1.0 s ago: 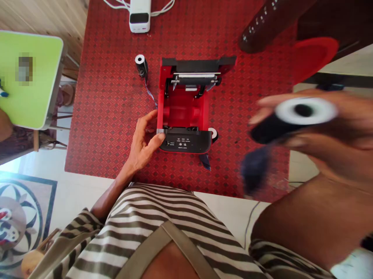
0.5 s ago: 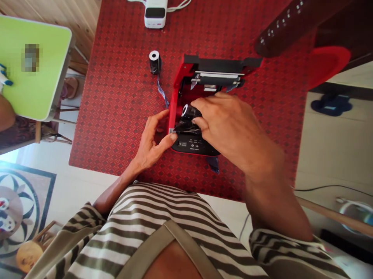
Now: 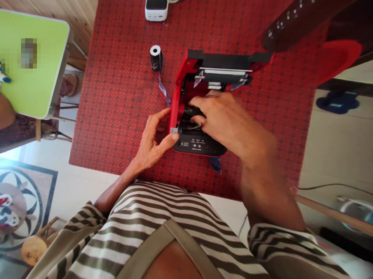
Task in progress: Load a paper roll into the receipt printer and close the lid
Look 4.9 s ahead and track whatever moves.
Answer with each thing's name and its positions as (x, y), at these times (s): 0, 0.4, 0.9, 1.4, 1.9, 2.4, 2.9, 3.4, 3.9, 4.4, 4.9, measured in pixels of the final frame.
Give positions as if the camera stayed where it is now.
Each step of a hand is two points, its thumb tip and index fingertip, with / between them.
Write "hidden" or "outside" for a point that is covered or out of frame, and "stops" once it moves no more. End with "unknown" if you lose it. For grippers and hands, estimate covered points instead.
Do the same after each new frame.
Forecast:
left hand: (176, 136)/(171, 110) (175, 137)/(171, 110) (188, 133)/(191, 129) (198, 132)/(198, 129) (204, 81)/(206, 44) (180, 143)/(193, 122) (180, 160)/(189, 124) (176, 138)/(180, 120) (172, 135)/(165, 127) stops
right hand: (194, 114)/(185, 114) (215, 133)/(192, 119) (221, 129)/(202, 138) (209, 129)/(192, 133) (213, 137)/(192, 139) (213, 143)/(194, 140) (212, 141)/(221, 111) (204, 155)/(245, 119) (195, 153)/(239, 127) (194, 153)/(242, 129) (223, 146)/(244, 118)

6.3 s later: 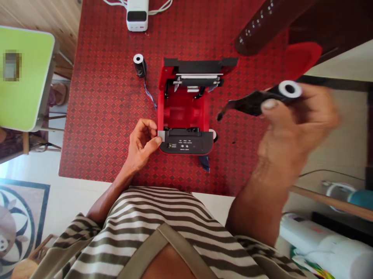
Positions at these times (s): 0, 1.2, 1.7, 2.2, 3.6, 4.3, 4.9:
red and black receipt printer: (186, 111) (186, 110) (185, 110) (185, 111) (185, 111) (187, 118) (189, 118)
black paper roll with white end: (279, 95) (219, 110) stops
black paper roll with white end: (214, 136) (212, 135) (189, 116) (182, 118) (181, 120) hidden hidden
left hand: (165, 138)/(153, 131) (164, 139)/(155, 131) (166, 138)/(155, 134) (167, 139)/(157, 134) (190, 88)/(183, 54) (179, 152)/(176, 132) (176, 164)/(179, 128)
right hand: (226, 108)/(242, 83) (201, 137)/(202, 131) (194, 126)/(178, 108) (183, 118)/(176, 119) (196, 135)/(177, 134) (192, 141)/(176, 137) (186, 145)/(193, 120)

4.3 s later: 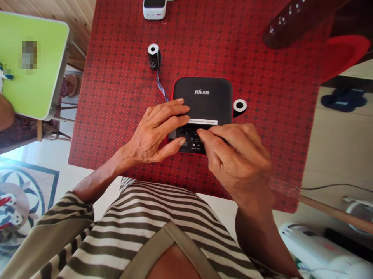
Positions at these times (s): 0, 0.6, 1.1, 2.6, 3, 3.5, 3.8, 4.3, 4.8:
red and black receipt printer: (201, 115) (203, 115) (202, 116) (202, 106) stops
black paper roll with white end: hidden hidden hidden (194, 118) (195, 114) (194, 113) (278, 115) (230, 138) (232, 142)
left hand: (189, 150)/(187, 129) (185, 162)/(190, 125) (180, 128)/(167, 128) (183, 129)/(163, 130) (185, 134)/(165, 132) (185, 133)/(165, 133) (184, 132)/(163, 132) (179, 128)/(161, 130) (174, 130)/(162, 130)
right hand: (204, 140)/(187, 134) (197, 144)/(208, 117) (222, 148)/(249, 121) (233, 149)/(234, 129) (190, 114)/(186, 113) (191, 118)/(188, 117) (252, 123)/(268, 106) (215, 143)/(220, 133) (240, 141)/(241, 126)

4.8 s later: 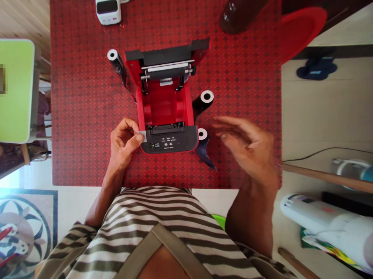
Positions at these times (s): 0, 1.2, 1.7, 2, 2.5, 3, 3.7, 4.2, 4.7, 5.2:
red and black receipt printer: (167, 105) (163, 108) (163, 107) (163, 107) (163, 106) (159, 108) (166, 114) stops
black paper roll with white end: (203, 101) (165, 112) (166, 110) (163, 112) (162, 113) (164, 116) hidden hidden hidden hidden
left hand: (144, 135)/(138, 135) (149, 139)/(140, 137) (150, 138)/(139, 137) (150, 138)/(139, 137) (148, 137)/(139, 138) (142, 81)/(140, 51) (149, 137)/(157, 122) (160, 158)/(158, 122) (147, 135)/(138, 122) (147, 136)/(135, 124)
right hand: (214, 132)/(213, 117) (170, 114)/(163, 117) (152, 111)/(158, 114) (165, 109)/(152, 111) (165, 128)/(156, 136) (176, 139)/(157, 142) (181, 137)/(172, 123) (181, 142)/(176, 119) (196, 144)/(205, 121) (194, 142)/(201, 119)

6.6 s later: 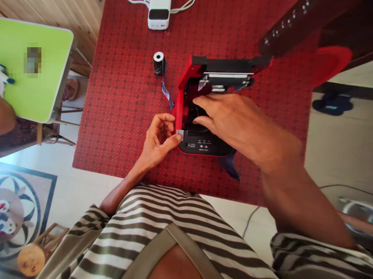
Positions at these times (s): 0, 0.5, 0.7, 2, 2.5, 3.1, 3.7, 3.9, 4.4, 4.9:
black paper roll with white end: (197, 111) (193, 110) (194, 112) (244, 115) (246, 107) stops
black paper roll with white end: (231, 144) (231, 144) (231, 144) (231, 144) (231, 144) (231, 144) (301, 140) (220, 115) (201, 114) (198, 116)
left hand: (189, 137)/(171, 122) (187, 135)/(173, 122) (189, 136)/(172, 122) (182, 136)/(172, 120) (181, 135)/(170, 120) (182, 134)/(170, 120) (185, 137)/(171, 121) stops
right hand: (195, 116)/(191, 113) (191, 109)/(187, 109) (193, 114)/(190, 113) (221, 122)/(232, 112) (225, 124)/(236, 108) (233, 138)/(235, 129) (264, 147)/(268, 127) (220, 128)/(205, 111) (194, 115)/(194, 120) (194, 119)/(190, 118)

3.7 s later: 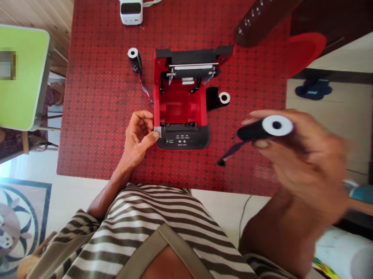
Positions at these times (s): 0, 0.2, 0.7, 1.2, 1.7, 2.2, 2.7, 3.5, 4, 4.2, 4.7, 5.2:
red and black receipt printer: (182, 105) (183, 104) (184, 105) (184, 105) (181, 107) (181, 105) (184, 103) (184, 103) (185, 106) (187, 110) (183, 112) (183, 113)
black paper roll with white end: (267, 128) (191, 110) (178, 110) (178, 111) (173, 111) (177, 111) (179, 113) (179, 111) (178, 114) hidden hidden hidden
left hand: (162, 134)/(150, 119) (163, 136)/(151, 120) (163, 135)/(154, 122) (163, 136)/(153, 122) (158, 131)/(150, 118) (175, 76)/(171, 45) (182, 119)/(170, 72) (178, 135)/(171, 128) (181, 79)/(191, 59) (172, 122)/(186, 111) (171, 141)/(176, 123) (174, 145)/(176, 125)
right hand: (236, 138)/(237, 117) (193, 122)/(177, 107) (172, 111)/(174, 116) (176, 115)/(171, 115) (178, 125)/(172, 130) (188, 120)/(180, 133) (190, 110)/(183, 118) (189, 127)/(175, 134) (193, 134)/(175, 135) (193, 136)/(176, 134) (191, 136)/(190, 112) (188, 142)/(194, 113)

